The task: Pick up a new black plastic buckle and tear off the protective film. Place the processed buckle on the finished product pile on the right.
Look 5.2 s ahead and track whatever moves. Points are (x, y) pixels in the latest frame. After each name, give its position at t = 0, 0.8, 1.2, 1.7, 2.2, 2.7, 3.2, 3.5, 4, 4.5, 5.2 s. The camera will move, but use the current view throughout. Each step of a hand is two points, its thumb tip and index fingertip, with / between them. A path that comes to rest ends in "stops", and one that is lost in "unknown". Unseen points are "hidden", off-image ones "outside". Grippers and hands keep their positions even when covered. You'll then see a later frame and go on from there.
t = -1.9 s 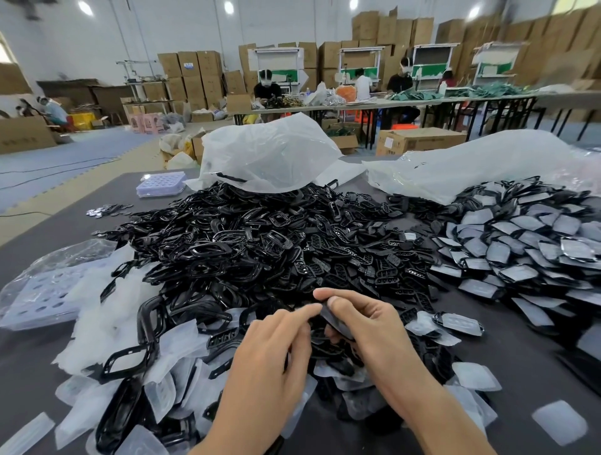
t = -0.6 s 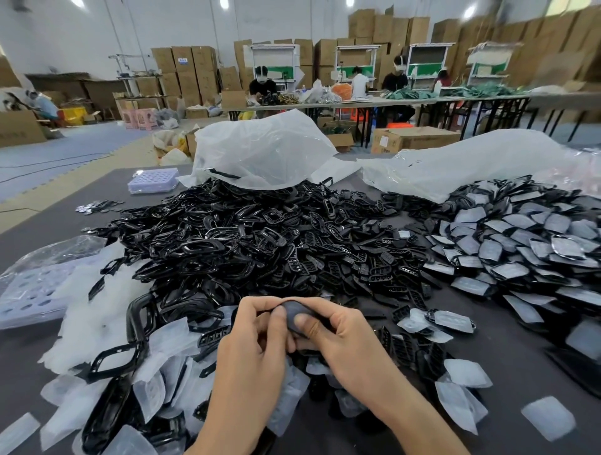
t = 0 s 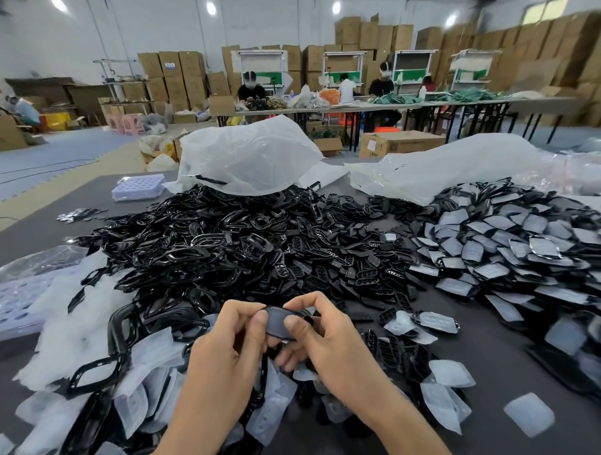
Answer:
black plastic buckle: hidden hidden hidden hidden hidden (355, 320) (339, 319) (325, 320) (310, 330) (303, 333) (365, 300)
small black plastic insert: hidden hidden hidden hidden hidden (277, 322) (278, 316) (286, 317) (304, 329) hidden hidden
left hand: (265, 320)/(269, 320) (304, 357)/(310, 329) (318, 379)/(304, 342) (300, 337)/(290, 337) (270, 326)/(272, 303) (269, 327)/(277, 304) (271, 322)/(282, 303) (278, 325)/(291, 304) (291, 330)/(302, 329) (292, 331)/(296, 321) (343, 413)/(334, 376)
right hand: (286, 317)/(283, 316) (540, 243)/(590, 241) (345, 308)/(339, 291) (328, 333)/(322, 321) (292, 354)/(303, 335) (333, 320)/(342, 320) (326, 324)/(333, 319) (330, 323)/(326, 317) (326, 320)/(312, 305) (317, 327)/(304, 310) (368, 298)/(371, 295)

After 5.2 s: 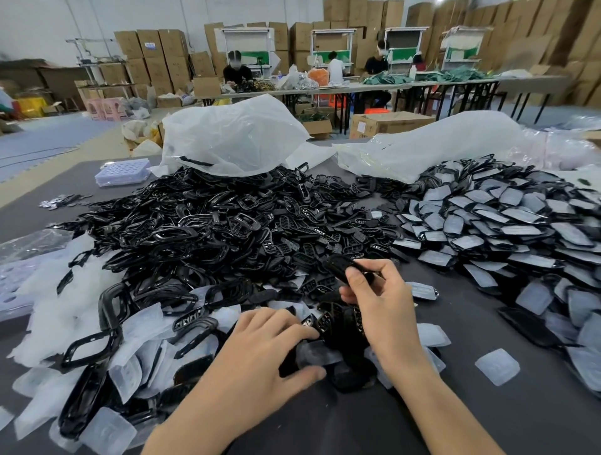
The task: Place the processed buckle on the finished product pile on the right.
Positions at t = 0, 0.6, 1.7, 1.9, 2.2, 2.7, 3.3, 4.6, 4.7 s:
black plastic buckle: (347, 269) (316, 284) (302, 297) (308, 298) (302, 300) (312, 307) (328, 314) (391, 227) (478, 198)
translucent protective film: hidden (304, 309) (296, 298) (301, 300) (297, 302) (307, 308) (328, 316) (391, 227) (478, 198)
left hand: (326, 370)/(319, 340) (291, 309)/(301, 295) (278, 297)/(287, 295) (289, 306)/(294, 298) (285, 303)/(294, 296) (291, 310)/(308, 299) (300, 327)/(320, 305) (290, 311)/(293, 285) (307, 332)/(311, 301)
right hand: (350, 268)/(353, 264) (316, 286)/(319, 281) (305, 291)/(298, 284) (306, 287)/(299, 290) (303, 296)/(293, 291) (302, 299)/(296, 297) (310, 289)/(326, 302) (398, 230)/(379, 236) (475, 198)/(477, 196)

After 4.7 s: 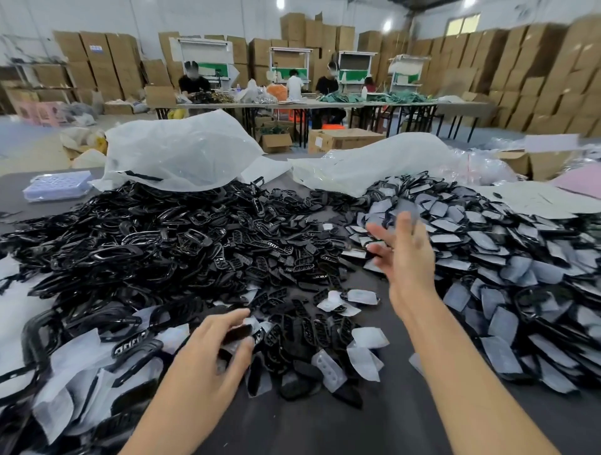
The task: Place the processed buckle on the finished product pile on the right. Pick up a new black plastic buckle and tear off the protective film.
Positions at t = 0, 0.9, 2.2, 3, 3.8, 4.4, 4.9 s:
black plastic buckle: hidden hidden (226, 306) (244, 298) (223, 310) (232, 314) (267, 287)
small black plastic insert: hidden hidden hidden (203, 297) (216, 308) hidden hidden
left hand: (253, 345)/(257, 314) (202, 304)/(191, 292) (151, 319)/(157, 283) (194, 305)/(203, 297) (206, 303)/(204, 303) (217, 311)/(229, 299) (214, 327)/(217, 335)
right hand: (401, 212)/(406, 210) (251, 316)/(248, 307) (238, 301)/(232, 299) (256, 287)/(250, 294) (237, 305)/(223, 291) (232, 313)/(226, 304) (273, 285)/(272, 279)

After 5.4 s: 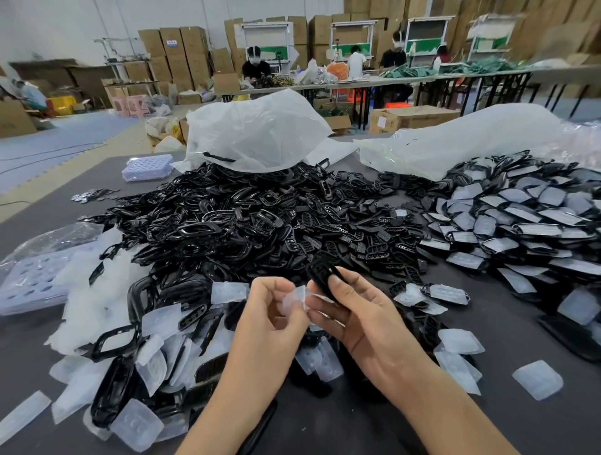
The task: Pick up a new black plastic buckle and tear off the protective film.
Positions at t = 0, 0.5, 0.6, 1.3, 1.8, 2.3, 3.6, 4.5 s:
black plastic buckle: (326, 276) (333, 273) (335, 272) (324, 288) (307, 296) (319, 296) (317, 299) (342, 312)
translucent protective film: (294, 300) (303, 305) (309, 305) (312, 306) (307, 300) (313, 298) (315, 300) (342, 314)
left hand: (303, 303)/(301, 294) (299, 300)/(311, 284) (296, 302)/(314, 291) (299, 298)/(302, 295) (298, 295)/(300, 286) (299, 296)/(311, 291) (298, 303)/(311, 292) (315, 322)/(331, 310)
right hand: (330, 283)/(320, 274) (339, 276)/(335, 269) (340, 275)/(338, 268) (319, 290)/(313, 276) (325, 284)/(305, 279) (315, 298)/(311, 284) (322, 292)/(309, 289) (326, 294)/(349, 306)

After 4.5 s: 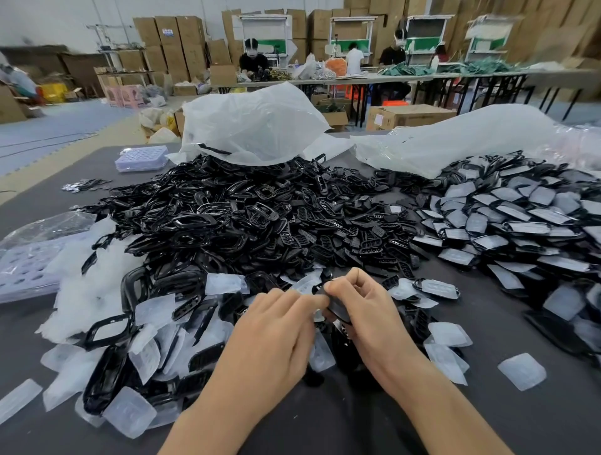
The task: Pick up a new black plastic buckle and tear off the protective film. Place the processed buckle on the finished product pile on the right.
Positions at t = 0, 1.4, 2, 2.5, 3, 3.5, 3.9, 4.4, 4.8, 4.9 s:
black plastic buckle: (335, 304) (311, 297) hidden hidden hidden hidden hidden hidden hidden hidden
black plastic buckle: hidden hidden hidden hidden hidden (285, 314) (316, 286) (321, 283) (311, 280) (305, 280)
translucent protective film: (335, 306) (309, 297) hidden hidden hidden hidden hidden hidden hidden hidden
small black plastic insert: hidden hidden hidden hidden (266, 269) (259, 265) (255, 264) (264, 268) (289, 277) (293, 280)
left hand: (309, 313)/(325, 302) (289, 292)/(299, 291) (361, 371)/(338, 278) (292, 335)/(293, 309) (261, 270)/(254, 250) (264, 264)/(265, 270) (244, 262)/(260, 258) (261, 277)/(273, 254) (282, 282)/(288, 266) (289, 285)/(294, 271)
right hand: (320, 287)/(342, 297) (307, 302)/(301, 278) (537, 213)/outside (318, 293)/(320, 274) (322, 296)/(317, 291) (276, 322)/(273, 294) (308, 285)/(312, 288) (312, 290)/(306, 266) (313, 285)/(302, 267) (313, 282)/(301, 266)

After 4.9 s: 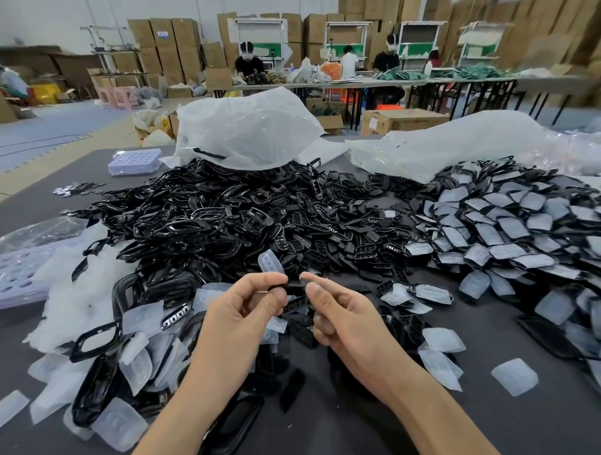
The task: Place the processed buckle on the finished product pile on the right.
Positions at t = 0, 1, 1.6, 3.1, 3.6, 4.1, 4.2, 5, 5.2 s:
black plastic buckle: (299, 287) (301, 288) (304, 289) (329, 284) (329, 280) (307, 290) (305, 291) (305, 297) (307, 299)
translucent protective film: hidden hidden hidden (280, 293) (298, 307) (300, 300) stops
left hand: (283, 293)/(288, 278) (275, 291)/(283, 279) (290, 297)/(288, 291) (275, 297)/(280, 305) (282, 306)/(308, 301) (286, 294)/(288, 296) (286, 294)/(286, 298) (284, 299)/(294, 292) (285, 301)/(297, 291)
right hand: (307, 290)/(296, 273) (304, 292)/(283, 290) (301, 300)/(290, 307) (331, 288)/(331, 283) (331, 283)/(332, 278) (307, 297)/(305, 291) (302, 299)/(300, 291) (311, 292)/(303, 284) (312, 292)/(302, 287)

